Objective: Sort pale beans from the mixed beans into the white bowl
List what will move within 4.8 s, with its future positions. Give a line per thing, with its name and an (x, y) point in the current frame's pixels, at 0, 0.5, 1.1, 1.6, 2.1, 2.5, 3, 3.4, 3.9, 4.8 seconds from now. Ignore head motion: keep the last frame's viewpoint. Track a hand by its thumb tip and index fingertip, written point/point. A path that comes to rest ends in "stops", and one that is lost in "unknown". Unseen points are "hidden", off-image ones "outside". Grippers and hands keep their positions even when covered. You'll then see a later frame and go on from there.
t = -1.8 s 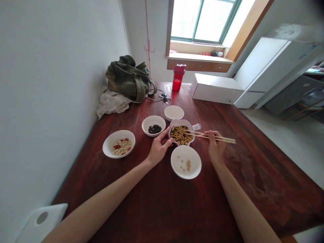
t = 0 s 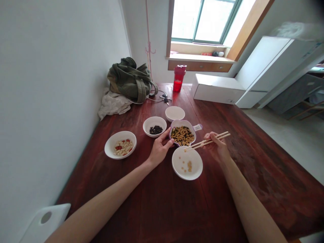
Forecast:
right hand: (211, 134)/(209, 137) (212, 131)/(208, 135) (208, 131)/(207, 135) (208, 132)/(208, 134) (207, 135)/(208, 139) (210, 132)/(208, 135) (207, 133)/(206, 136) (204, 133)/(203, 136) (205, 133)/(204, 135) (210, 133)/(210, 136)

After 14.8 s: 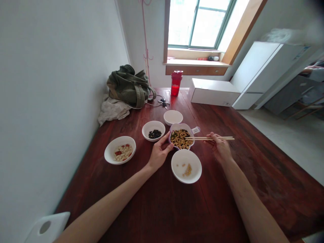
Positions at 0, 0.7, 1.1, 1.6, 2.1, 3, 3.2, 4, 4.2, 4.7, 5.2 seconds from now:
pair of wooden chopsticks: (210, 138) (200, 142) (200, 141) (207, 146) (211, 139) (202, 141) (202, 141) (201, 141) (204, 147) (219, 137) (208, 140)
right hand: (210, 133)/(210, 136) (201, 137)/(201, 138) (202, 137)/(203, 137) (206, 143)/(209, 143) (211, 133)/(210, 136) (202, 136)/(203, 139) (202, 136)/(203, 138) (205, 136)/(204, 138) (203, 143)/(204, 145) (217, 132)/(215, 135) (206, 135)/(207, 138)

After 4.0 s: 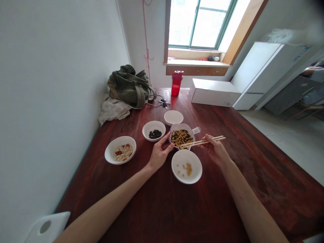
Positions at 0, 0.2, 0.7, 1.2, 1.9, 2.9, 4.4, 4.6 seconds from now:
pair of wooden chopsticks: (202, 142) (204, 147) (219, 138) (208, 141) (206, 142) stops
right hand: (205, 136)/(204, 139) (204, 143)/(205, 146) (218, 132)/(216, 136) (207, 135)/(207, 138) stops

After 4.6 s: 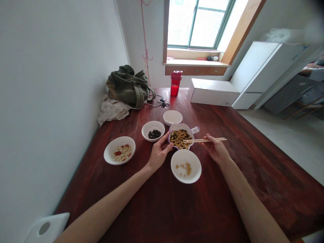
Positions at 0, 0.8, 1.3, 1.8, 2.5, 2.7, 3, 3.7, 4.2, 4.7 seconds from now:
pair of wooden chopsticks: (205, 140) (207, 140) (202, 141) (201, 141) (213, 137) (210, 138) (205, 139) (204, 144) (206, 139) (202, 140)
right hand: (205, 135)/(206, 137) (205, 135)/(206, 139) (203, 136)/(204, 138) (203, 136)/(204, 137) (213, 132)/(211, 134) (209, 133)/(208, 136) (206, 134)/(205, 137) (206, 137)/(205, 140) (208, 133)/(206, 136) (203, 135)/(202, 138)

